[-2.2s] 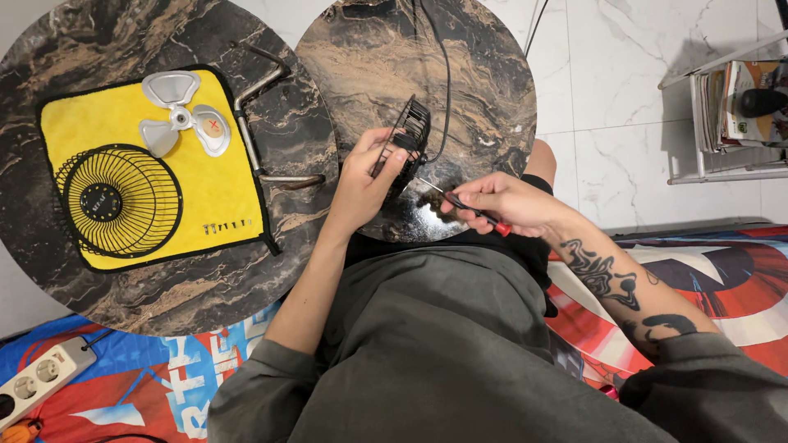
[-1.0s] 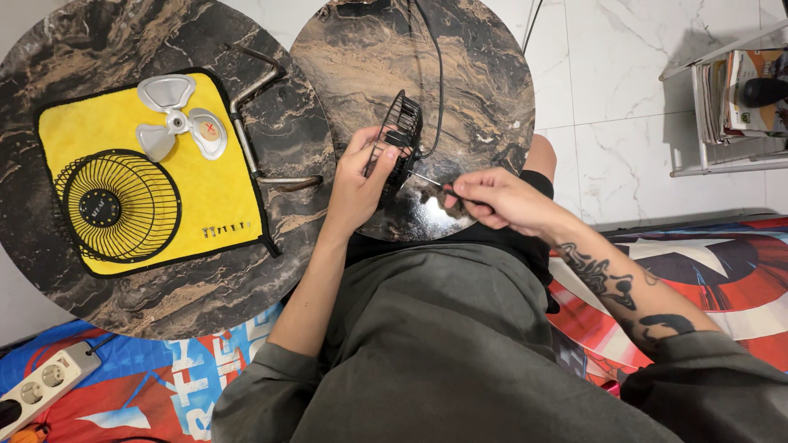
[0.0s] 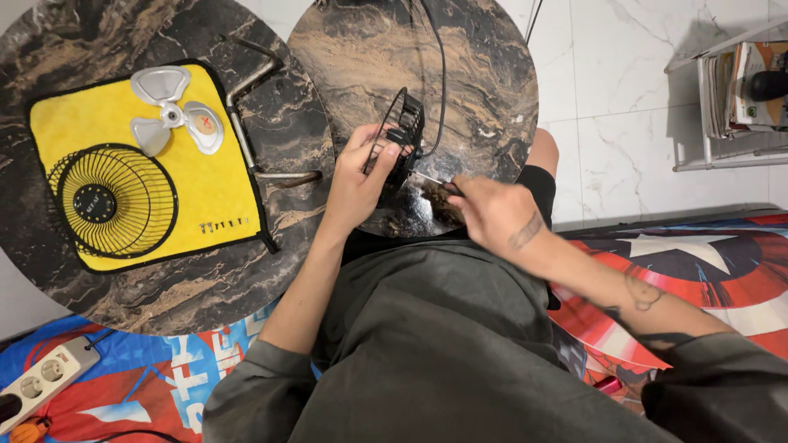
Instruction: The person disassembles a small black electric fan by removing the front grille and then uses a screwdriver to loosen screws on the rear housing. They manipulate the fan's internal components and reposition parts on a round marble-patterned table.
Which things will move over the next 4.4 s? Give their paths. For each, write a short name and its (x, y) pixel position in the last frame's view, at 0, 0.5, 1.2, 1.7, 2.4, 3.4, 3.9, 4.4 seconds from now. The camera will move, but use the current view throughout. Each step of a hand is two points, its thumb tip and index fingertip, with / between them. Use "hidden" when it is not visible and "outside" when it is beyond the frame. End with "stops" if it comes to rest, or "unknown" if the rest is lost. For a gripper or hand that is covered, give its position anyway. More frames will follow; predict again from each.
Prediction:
right hand: (449, 198)/(452, 183) (464, 185)/(440, 187) (457, 182)/(456, 207) (448, 204)/(455, 191) (463, 180)/(453, 208) (457, 182)/(437, 203) (454, 188)/(454, 209) (462, 180)/(447, 194)

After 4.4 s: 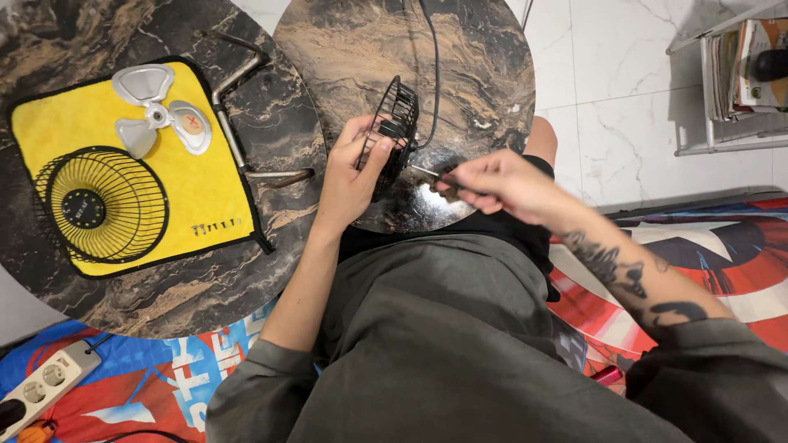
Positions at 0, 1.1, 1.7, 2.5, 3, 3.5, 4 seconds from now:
red and black screwdriver: (448, 180) (444, 181) (453, 197) (447, 173) stops
left hand: (388, 142)/(398, 142) (388, 140)/(398, 142) (390, 141)/(401, 140) (393, 142)/(399, 143) (373, 136)/(390, 138) stops
right hand: (459, 171)/(445, 185) (450, 183)/(441, 185) (458, 181)/(444, 216) (454, 184)/(464, 181) (454, 181)/(450, 176) (452, 185)/(448, 170) (451, 186)/(449, 169)

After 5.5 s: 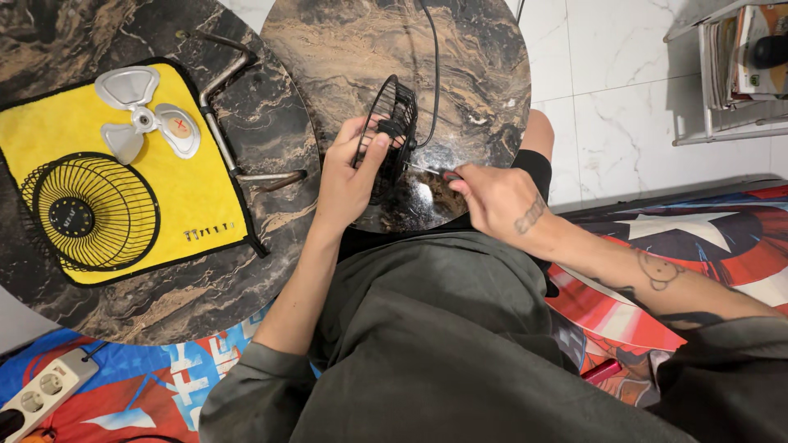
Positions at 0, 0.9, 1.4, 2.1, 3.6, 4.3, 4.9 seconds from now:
right hand: (453, 184)/(456, 178) (455, 178)/(452, 203) (450, 181)/(454, 201) (455, 185)/(455, 180) (452, 170)/(446, 198) (452, 175)/(464, 179) (451, 172)/(455, 202)

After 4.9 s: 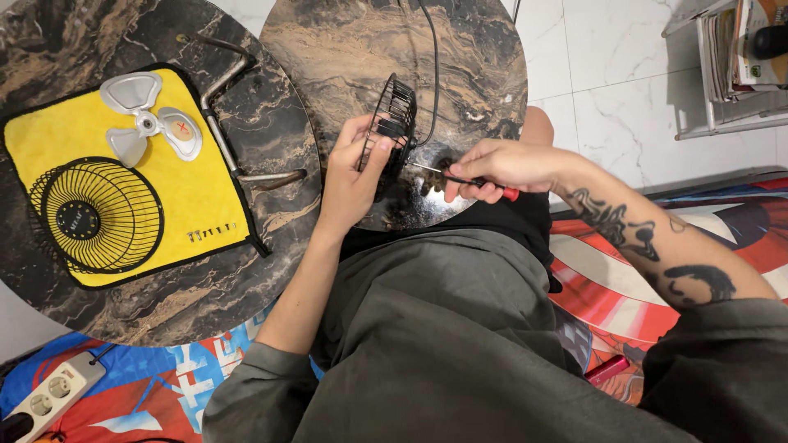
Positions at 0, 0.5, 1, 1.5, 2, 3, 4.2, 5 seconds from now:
red and black screwdriver: (461, 178) (444, 168) (452, 171) (445, 163) stops
right hand: (450, 170)/(454, 200) (453, 176)/(456, 176) (453, 162)/(453, 192) (456, 169)/(462, 175) (453, 157)/(458, 164) (446, 162)/(454, 165) (452, 161)/(458, 177) (441, 177)/(460, 156)

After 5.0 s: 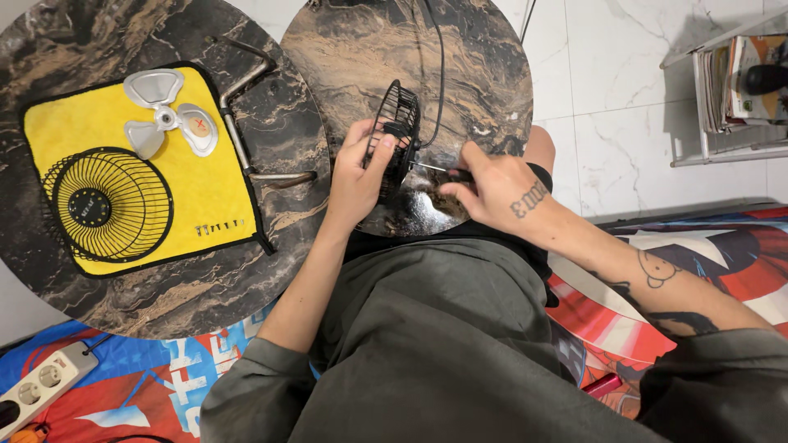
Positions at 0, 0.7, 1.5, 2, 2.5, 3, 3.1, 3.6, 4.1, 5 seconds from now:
black fan rear grille with motor housing: (395, 138) (392, 140) (391, 139) (390, 138) (391, 138) (393, 139) (393, 140) (394, 139) (395, 147) (415, 150)
red and black screwdriver: (454, 174) (453, 173) (449, 167) (453, 167) (451, 165) (454, 164) (452, 165) (457, 168) (449, 157) hidden
left hand: (390, 140)/(401, 142) (385, 136)/(398, 139) (384, 134)/(399, 138) (383, 133)/(398, 137) (386, 134)/(398, 137) (385, 135)/(400, 138) (385, 134)/(399, 139) (385, 134)/(401, 139) (380, 136)/(392, 131) (373, 148)/(369, 129)
right hand: (449, 187)/(468, 168) (449, 184)/(464, 164) (453, 175)/(465, 171) (456, 174)/(472, 162) (457, 172)/(474, 168) (452, 176)/(469, 166) (458, 170)/(473, 171) (457, 174)/(471, 158) (428, 166)/(435, 153) (413, 157)/(415, 147)

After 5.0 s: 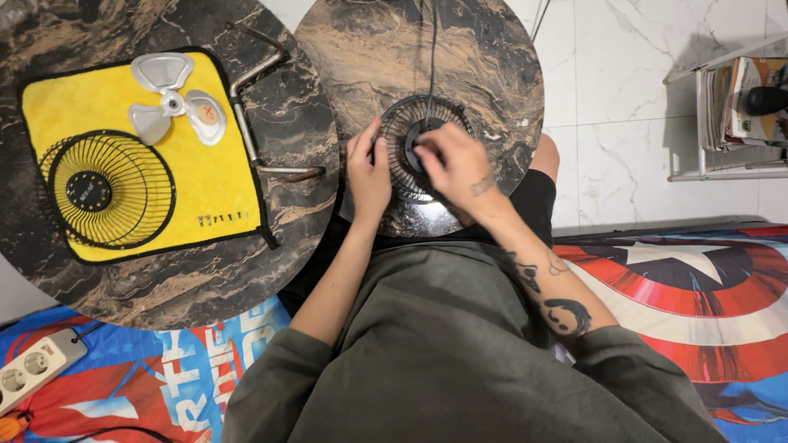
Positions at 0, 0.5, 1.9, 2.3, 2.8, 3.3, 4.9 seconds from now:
red and black screwdriver: hidden hidden (487, 162) (486, 160) (492, 152) (516, 129) hidden
bent metal fan stand: (241, 116) (241, 116) (241, 116) (241, 116) (241, 116) (241, 116) (160, 21)
left hand: (381, 140)/(377, 120) (396, 147)/(396, 135) (410, 140)/(403, 134) (380, 149)/(375, 149) (229, 218)/(227, 213) (292, 209)/(292, 203) unknown
right hand: (422, 151)/(425, 140) (470, 140)/(474, 120) (458, 158)/(481, 156) (464, 158)/(480, 155) (463, 156)/(478, 153) (479, 132)/(498, 132) outside

